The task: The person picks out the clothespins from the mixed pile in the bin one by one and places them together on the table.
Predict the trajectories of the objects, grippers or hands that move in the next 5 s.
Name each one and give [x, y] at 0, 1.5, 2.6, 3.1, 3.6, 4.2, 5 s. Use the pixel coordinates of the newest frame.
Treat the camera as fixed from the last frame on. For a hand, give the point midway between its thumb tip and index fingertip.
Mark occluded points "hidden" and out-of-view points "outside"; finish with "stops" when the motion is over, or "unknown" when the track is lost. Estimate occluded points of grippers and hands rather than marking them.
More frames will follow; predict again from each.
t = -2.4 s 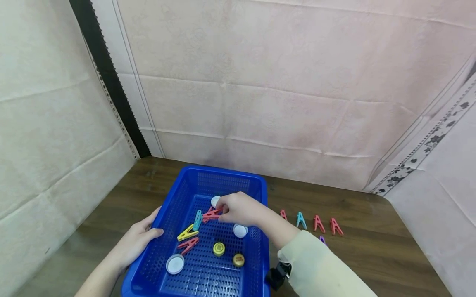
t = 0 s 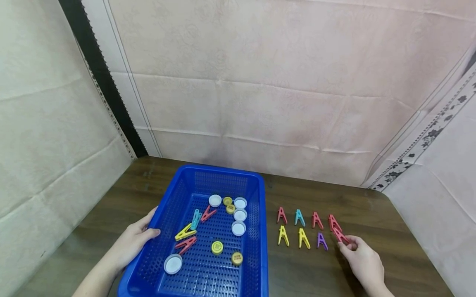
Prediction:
right hand: [340, 240] [340, 233] [275, 193] [248, 186] [232, 181] [202, 201] [187, 239]

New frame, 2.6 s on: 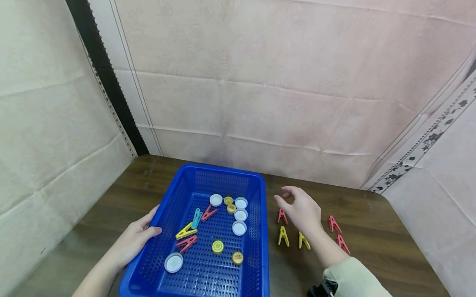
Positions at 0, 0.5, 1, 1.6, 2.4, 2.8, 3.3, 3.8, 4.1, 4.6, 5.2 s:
right hand: [276, 194] [249, 186] [234, 181] [203, 200] [188, 238] [184, 246] [182, 255] [180, 257] [179, 256] [180, 255] [180, 242]

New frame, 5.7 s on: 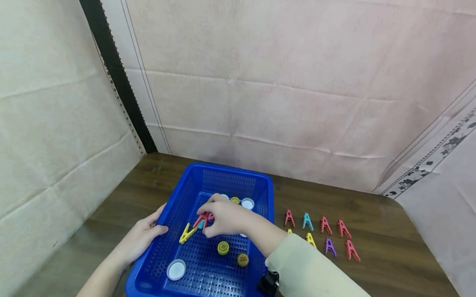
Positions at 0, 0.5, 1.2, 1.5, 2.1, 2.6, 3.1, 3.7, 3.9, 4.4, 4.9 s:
red clothespin: [202, 220] [243, 213] [275, 224] [287, 233] [292, 261] [290, 271] stops
right hand: [200, 224] [240, 214] [272, 225] [283, 234] [289, 261] [287, 271] [290, 261] [256, 212] [244, 211] [222, 202] [213, 196]

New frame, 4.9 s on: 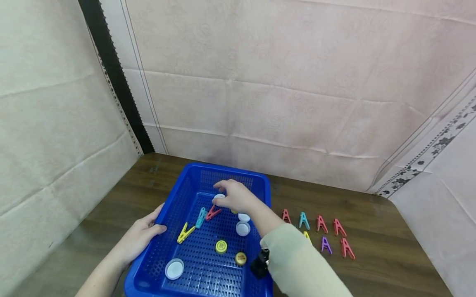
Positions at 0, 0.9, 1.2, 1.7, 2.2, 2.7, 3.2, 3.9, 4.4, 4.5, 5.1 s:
red clothespin: [213, 213] [211, 214] [211, 216] [212, 221] [210, 222] [210, 224] [215, 221] [245, 210] [269, 211] [275, 212] [298, 231]
right hand: [211, 195] [212, 215] [214, 217] [217, 220] [215, 221] [215, 224] [221, 221] [252, 210] [277, 215] [282, 217] [301, 240]

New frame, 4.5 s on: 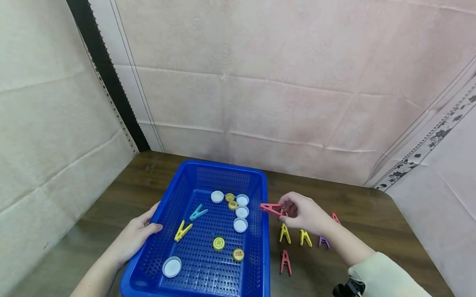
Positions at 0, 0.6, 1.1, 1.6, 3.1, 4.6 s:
red clothespin: [271, 209] [294, 227] [305, 248] [310, 257] stops
right hand: [278, 213] [298, 235] [307, 258] [309, 267] [290, 224] [215, 193]

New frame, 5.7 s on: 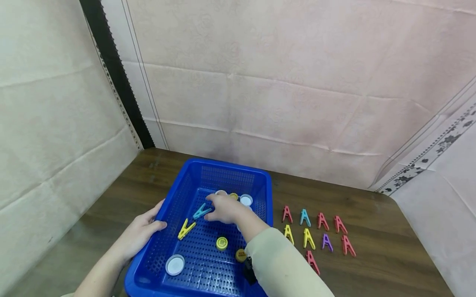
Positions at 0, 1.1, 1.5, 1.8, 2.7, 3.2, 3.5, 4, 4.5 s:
light blue clothespin: [202, 211] [200, 216] [200, 222] [200, 223] [197, 206] [203, 200] [213, 195] [230, 195] [254, 194]
right hand: [204, 208] [202, 217] [202, 222] [202, 225] [200, 209] [205, 202] [214, 199] [232, 198] [256, 198]

